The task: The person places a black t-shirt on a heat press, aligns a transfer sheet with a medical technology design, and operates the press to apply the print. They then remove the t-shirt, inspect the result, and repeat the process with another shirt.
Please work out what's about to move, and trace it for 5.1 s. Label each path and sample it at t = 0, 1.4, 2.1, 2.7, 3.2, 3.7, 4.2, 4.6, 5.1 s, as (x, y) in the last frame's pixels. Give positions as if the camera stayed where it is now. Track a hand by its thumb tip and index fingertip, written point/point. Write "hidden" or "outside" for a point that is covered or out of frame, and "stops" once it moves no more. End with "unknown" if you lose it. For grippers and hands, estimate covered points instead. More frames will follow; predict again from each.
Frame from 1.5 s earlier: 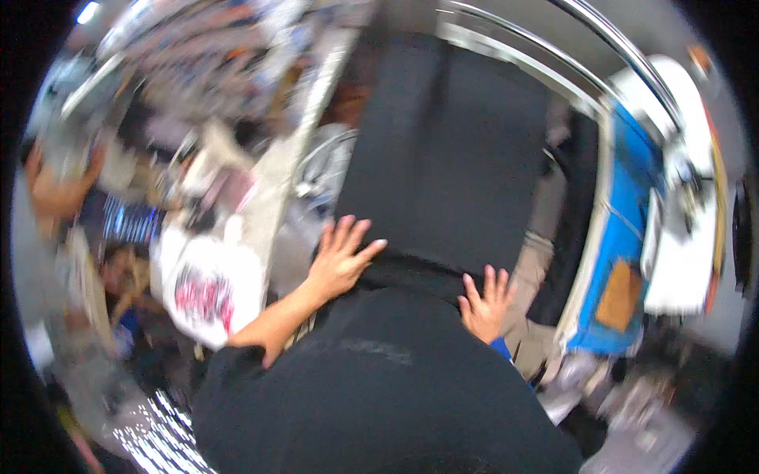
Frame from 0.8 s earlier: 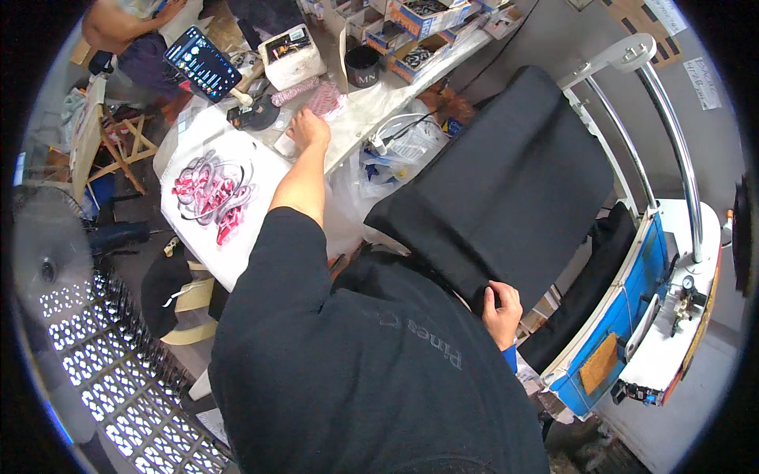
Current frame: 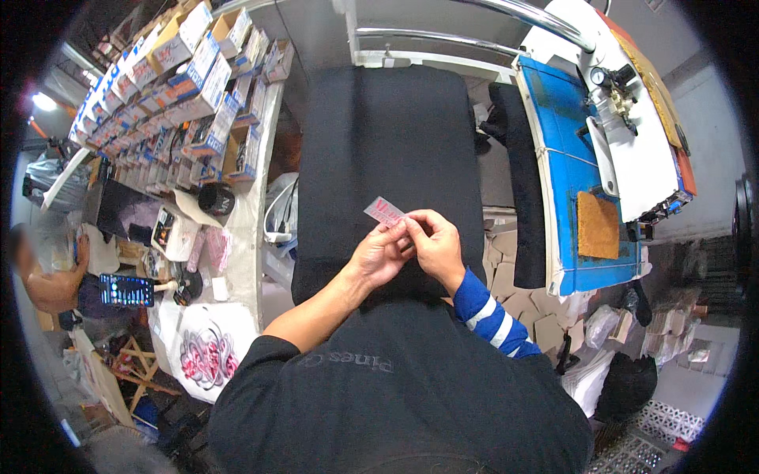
small pink logo transfer sheet: (385, 213) (431, 120) (426, 112) stops
left hand: (400, 224)/(403, 220) (413, 78)/(417, 68) (410, 136)/(409, 117) (412, 137)/(409, 115) unknown
right hand: (406, 221)/(405, 216) (446, 120)/(448, 113) (432, 140)/(439, 119) (432, 139)/(446, 118) (432, 140)/(447, 121) (432, 139)/(446, 121) (432, 139)/(448, 120) (433, 137)/(447, 122) (466, 117)/(453, 122)

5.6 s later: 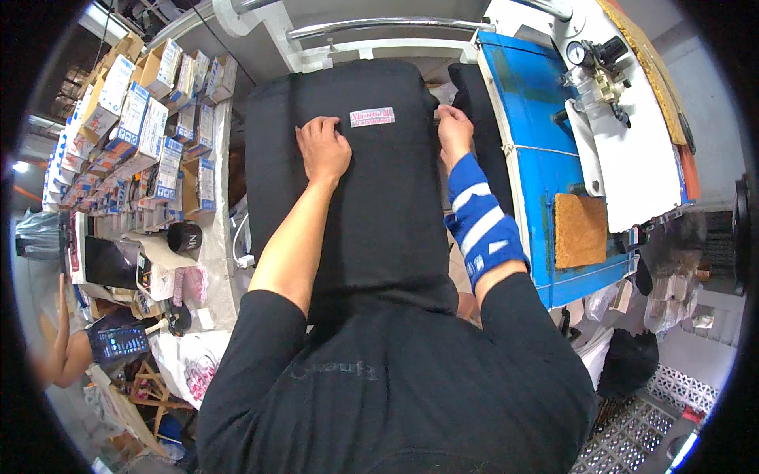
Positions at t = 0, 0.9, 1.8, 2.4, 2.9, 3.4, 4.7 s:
left hand: (336, 132)/(335, 120) (347, 136)/(342, 126) (353, 137)/(350, 123) (349, 131)/(346, 118) (355, 134)/(351, 122) (354, 136)/(351, 123) (333, 190)/(332, 176)
right hand: (438, 105)/(438, 106) (385, 138)/(394, 121) (378, 139)/(388, 115) (381, 133)/(391, 115) (385, 138)/(393, 115) (385, 140)/(392, 116) (633, 227)/(638, 229)

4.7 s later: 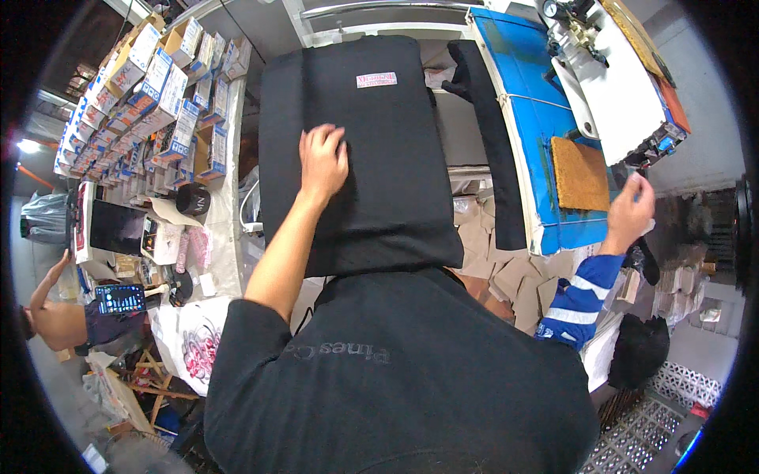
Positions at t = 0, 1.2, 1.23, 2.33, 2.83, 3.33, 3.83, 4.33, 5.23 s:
blue and white sliding heat press head: (575, 109) (577, 114) (577, 114) (422, 107) (369, 125) stops
black t-shirt with large Medical Technology print: (498, 148) (498, 148) (498, 148) (498, 148) (569, 158) (619, 191) (563, 336) (519, 405) (570, 289)
left hand: (342, 145)/(341, 131) (358, 101)/(356, 92) (358, 101)/(356, 92) (315, 322)/(317, 322) (337, 319)/(341, 321) (524, 221)/(532, 222) (544, 354)/(543, 339) (447, 375)/(439, 358) (486, 332)/(494, 317)
right hand: (631, 172)/(637, 178) (604, 170)/(624, 175) (604, 170)/(623, 174) (417, 179)/(486, 115) (511, 178)/(517, 182) (628, 228)/(636, 222) (529, 308)/(510, 334) (553, 396)/(543, 384) (632, 247)/(629, 238)

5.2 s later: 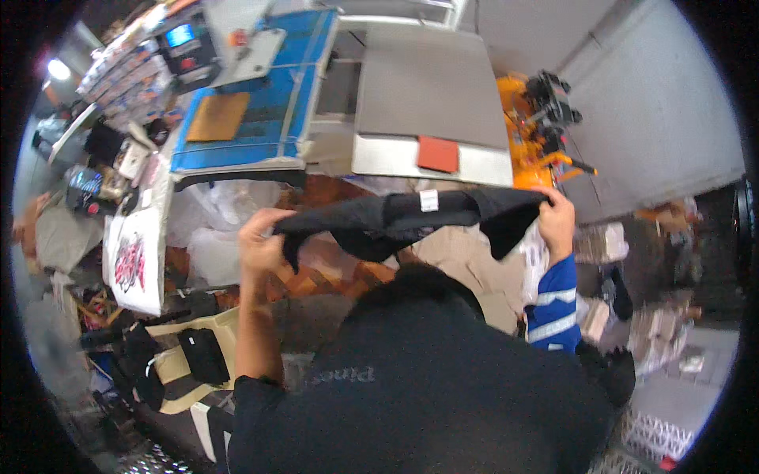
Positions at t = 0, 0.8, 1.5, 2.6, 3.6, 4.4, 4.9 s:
black t-shirt with large Medical Technology print: (409, 219) (436, 203) (436, 203) (446, 69) (429, 114) (432, 108) (435, 119)
left hand: (284, 233)/(291, 216) (421, 181)/(418, 165) (421, 181)/(413, 155) outside (409, 44)/(406, 39) (417, 47)/(415, 40) (344, 146)/(333, 137)
right hand: (542, 204)/(535, 192) (449, 183)/(457, 175) (453, 184)/(462, 175) (542, 25)/(541, 23) (446, 53)/(452, 47) (454, 55)/(460, 52) (504, 160)/(509, 162)

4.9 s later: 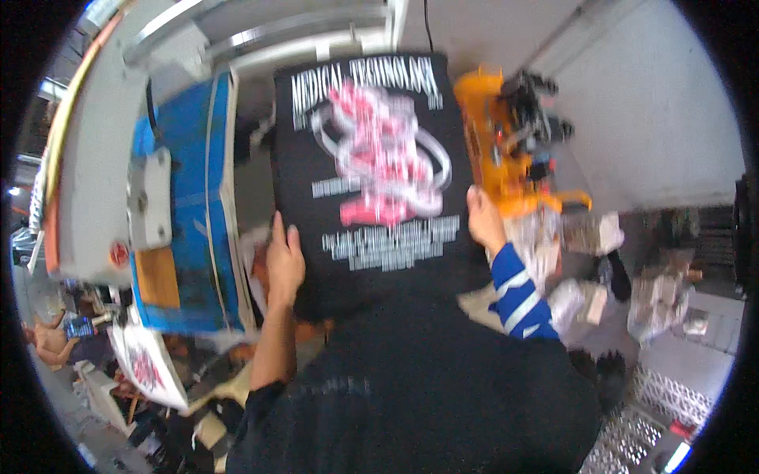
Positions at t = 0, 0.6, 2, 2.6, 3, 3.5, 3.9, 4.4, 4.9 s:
black t-shirt with small chest logo: (247, 142) (247, 142) (247, 142) (247, 142) (247, 142) (247, 142) (247, 142) (247, 142) (211, 212)
blue and white sliding heat press head: (148, 201) (148, 201) (142, 198) (170, 195) (240, 221) (348, 132) (381, 134) stops
black t-shirt with large Medical Technology print: (377, 178) (376, 186) (247, 173) stops
left hand: (292, 225)/(279, 212) (305, 265)/(296, 252) (135, 263)/(115, 262) (156, 271)/(130, 250) (253, 305)/(221, 285) (210, 388)/(207, 383) (210, 350)/(208, 342) (135, 277)/(145, 269) (130, 170)/(138, 165)
right hand: (469, 185)/(476, 179) (449, 252)/(464, 235) (373, 327)/(369, 311) (427, 328)/(425, 320) (393, 313)/(390, 298) (375, 169)/(488, 140) (469, 158)/(544, 148) (470, 213)/(552, 209) (173, 271)/(172, 263)

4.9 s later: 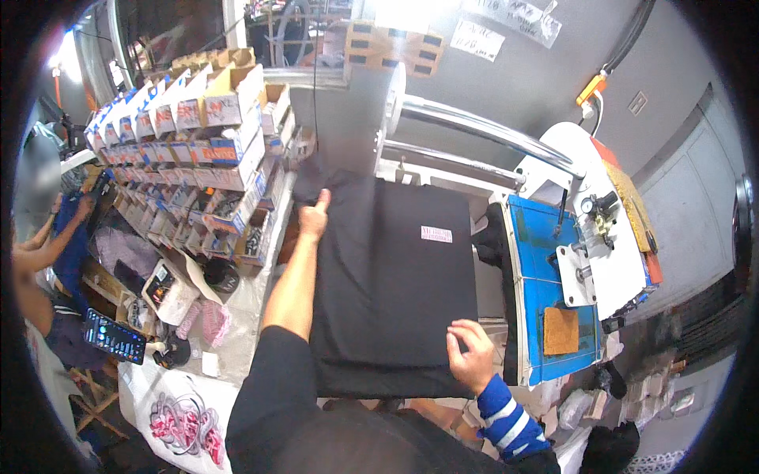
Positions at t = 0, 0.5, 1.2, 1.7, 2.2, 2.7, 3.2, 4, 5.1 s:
black t-shirt with small chest logo: (389, 284) (541, 329) (434, 427) (392, 399) (384, 383) (379, 380) (373, 381) (381, 376) (386, 376)
left hand: (331, 195)/(329, 195) (503, 297)/(517, 248) (361, 439)/(346, 435) (291, 401)/(293, 393) (285, 370)/(289, 360) (287, 361)/(286, 351) (274, 363)/(275, 359) (257, 353)/(258, 347) (261, 351)/(261, 345)
right hand: (456, 333)/(457, 326) (623, 420)/(618, 390) (551, 402)/(550, 397) (500, 386)/(499, 379) (490, 375)/(492, 372) (489, 377)/(492, 372) (494, 373)/(494, 371) (516, 369)/(516, 365) (515, 372)/(516, 369)

